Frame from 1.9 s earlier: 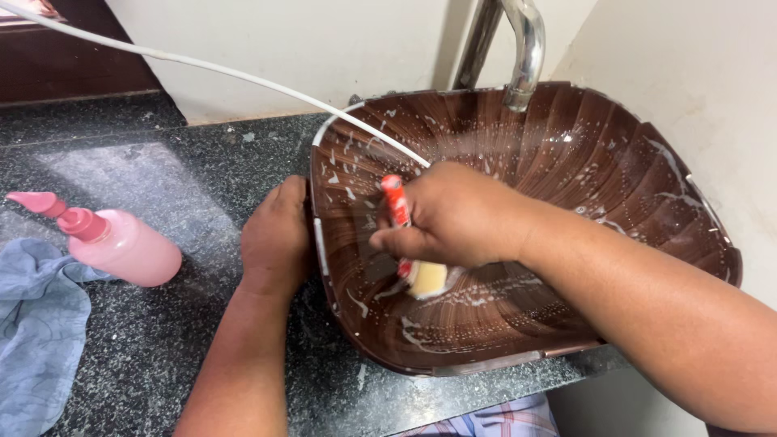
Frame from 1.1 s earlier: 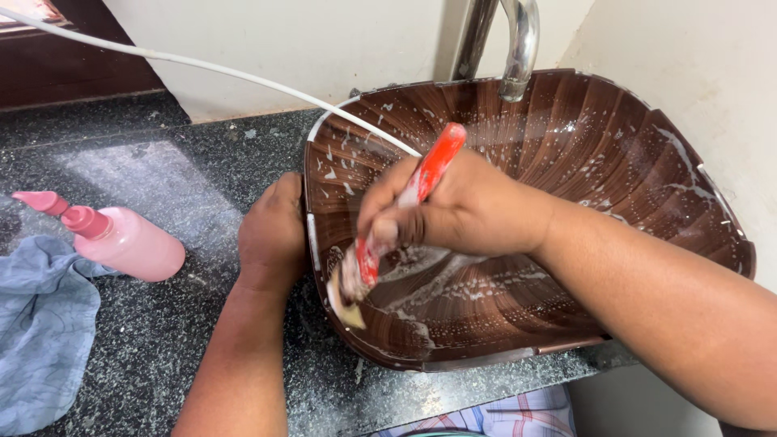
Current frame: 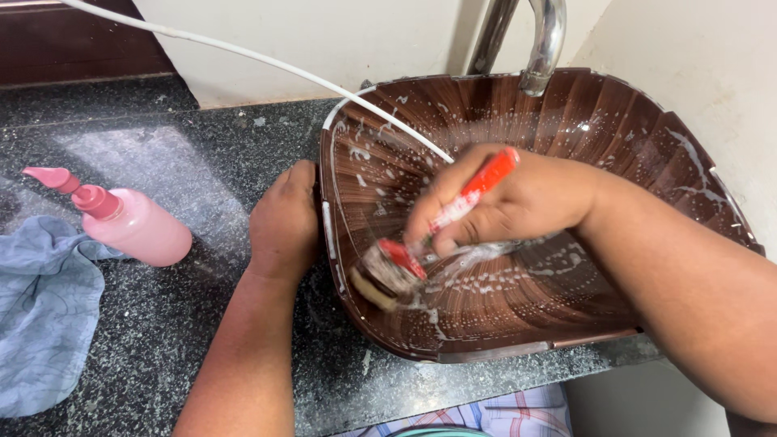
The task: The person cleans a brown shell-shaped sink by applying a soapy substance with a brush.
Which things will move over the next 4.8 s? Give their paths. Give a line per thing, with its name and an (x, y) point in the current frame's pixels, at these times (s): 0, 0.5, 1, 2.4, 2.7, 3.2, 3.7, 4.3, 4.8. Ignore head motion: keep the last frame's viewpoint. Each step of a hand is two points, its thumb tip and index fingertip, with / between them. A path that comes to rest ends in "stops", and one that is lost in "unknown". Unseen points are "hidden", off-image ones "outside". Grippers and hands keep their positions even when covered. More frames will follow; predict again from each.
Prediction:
red-handled paintbrush: (431, 228) (405, 170) (413, 219) (476, 166) (524, 207) (427, 192) (502, 212) (416, 152) (422, 133)
right hand: (440, 251)/(414, 248) (394, 194)/(382, 170) (407, 254)/(388, 232) (460, 160)/(465, 162) (496, 205)/(529, 210) (425, 190)/(412, 191) (475, 216)/(508, 214) (413, 182)/(400, 155) (452, 143)/(416, 133)

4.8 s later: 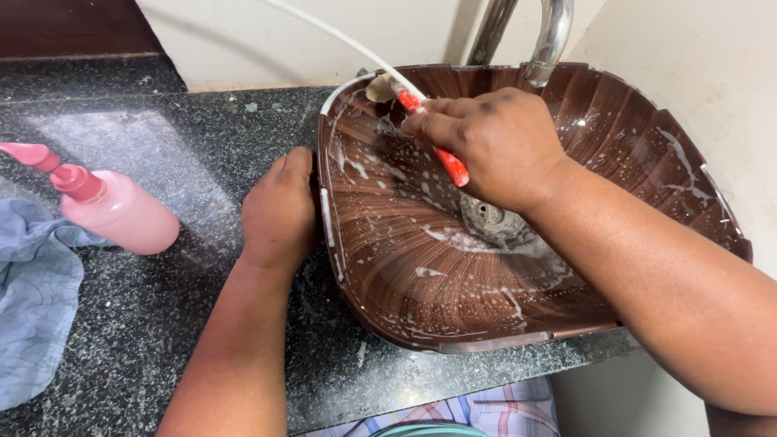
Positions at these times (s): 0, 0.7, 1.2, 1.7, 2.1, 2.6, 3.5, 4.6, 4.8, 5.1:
red-handled paintbrush: (421, 124) (406, 166) (423, 156) (418, 187) (424, 202) (436, 210) (425, 204) (439, 225) (453, 204) (487, 193)
left hand: (310, 175)/(308, 168) (311, 176)/(307, 170) (307, 176)/(306, 165) (312, 178)/(305, 170) (315, 181)/(304, 171) (326, 172)/(327, 141) (334, 214)/(365, 151) (350, 213)/(363, 152) stops
right hand: (452, 135)/(415, 124) (412, 176)/(406, 177) (442, 158)/(420, 162) (422, 214)/(402, 202) (433, 218)/(411, 215) (437, 220)/(420, 208) (424, 239)/(409, 216) (431, 237)/(427, 247) (439, 210)/(428, 218) (459, 196)/(485, 192)

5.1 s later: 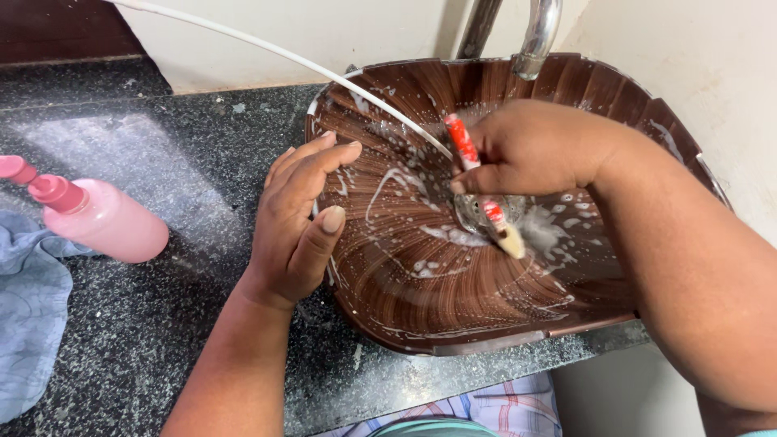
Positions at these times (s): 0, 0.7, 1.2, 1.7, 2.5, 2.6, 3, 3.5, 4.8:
red-handled paintbrush: (481, 188) (557, 174) (569, 114) (528, 106) (595, 93) (633, 94) (597, 84) (614, 72) (515, 170)
left hand: (339, 213)/(350, 148) (344, 214)/(351, 155) (347, 210)/(353, 150) (350, 211)/(356, 151) (351, 209)/(357, 154) (351, 208)/(354, 153) (354, 208)/(357, 154) (351, 207)/(354, 153) (474, 205)/(447, 132)
right hand: (452, 192)/(479, 187) (561, 158)/(549, 162) (570, 117)/(564, 107) (524, 127)/(521, 108) (601, 100)/(602, 79) (636, 90)/(638, 85) (599, 99)/(598, 81) (611, 75)/(618, 64) (513, 203)/(509, 162)

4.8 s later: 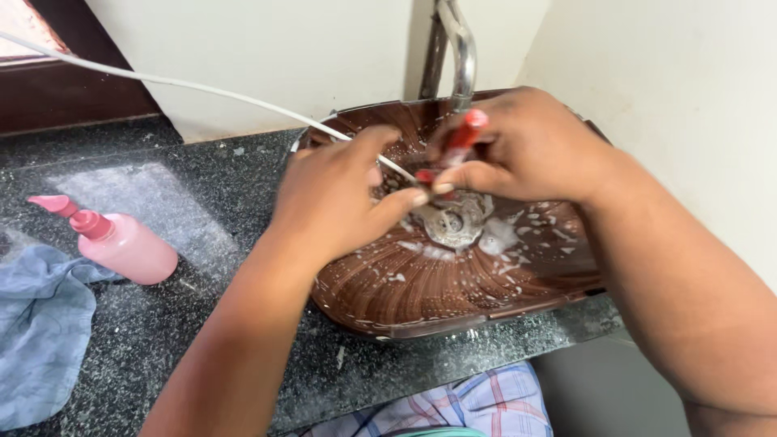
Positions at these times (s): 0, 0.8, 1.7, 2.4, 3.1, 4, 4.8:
red-handled paintbrush: (443, 164) (362, 35) (401, 55) (396, 88) (404, 48) (411, 49) (383, 73)
left hand: (416, 199)/(390, 137) (387, 49)/(376, 30) (411, 56)/(406, 40) (407, 85)/(405, 67) (404, 45)/(402, 33) (413, 48)/(410, 38) (389, 73)/(383, 55)
right hand: (442, 192)/(440, 158) (581, 77)/(583, 78) (536, 73)/(532, 70) (534, 58)/(540, 54) (532, 62)/(537, 57) (535, 69)/(536, 62) (533, 72)/(536, 62)

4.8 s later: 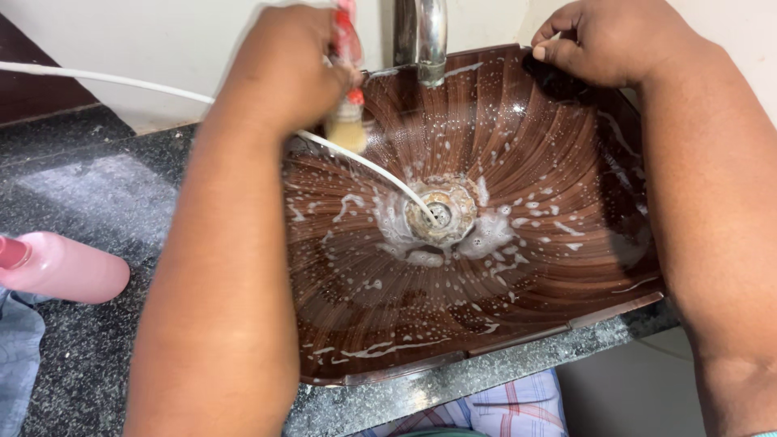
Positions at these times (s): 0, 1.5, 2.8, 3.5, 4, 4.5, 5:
red-handled paintbrush: (347, 75) (364, 84) (405, 95) (385, 89) (353, 59) (380, 98) (427, 102)
left hand: (354, 76)/(346, 53) (369, 77)/(371, 60) (409, 89)/(408, 73) (395, 81)/(384, 69) (360, 36)/(347, 29) (390, 82)/(377, 82) (438, 96)/(433, 88)
right hand: (536, 51)/(540, 38) (538, 57)/(540, 45) (534, 62)/(538, 43) (535, 67)/(539, 48) (536, 67)/(537, 52) (527, 73)/(529, 55) (436, 78)/(437, 53)

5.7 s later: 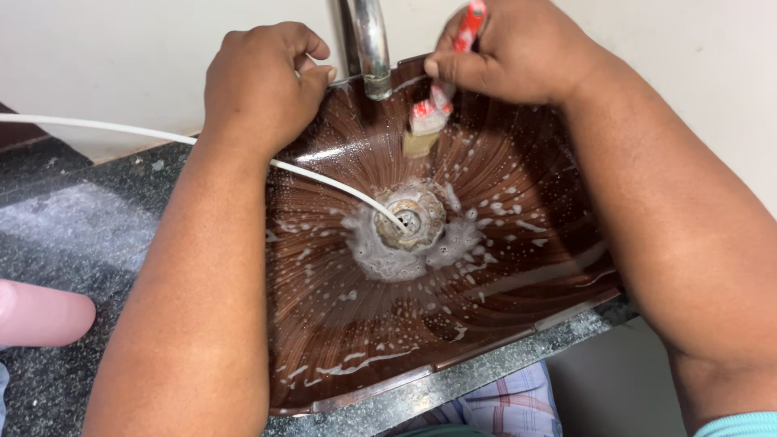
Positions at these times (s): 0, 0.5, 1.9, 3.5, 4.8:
red-handled paintbrush: (444, 83) (441, 81) (437, 88) (470, 98) (452, 147)
left hand: (325, 71)/(320, 57) (323, 93)/(317, 91) (322, 92)/(336, 59) (304, 77)/(305, 55) unknown
right hand: (437, 73)/(449, 70) (424, 68)/(453, 60) (419, 78)/(438, 77) (453, 116)/(459, 97) (430, 166)/(439, 161)

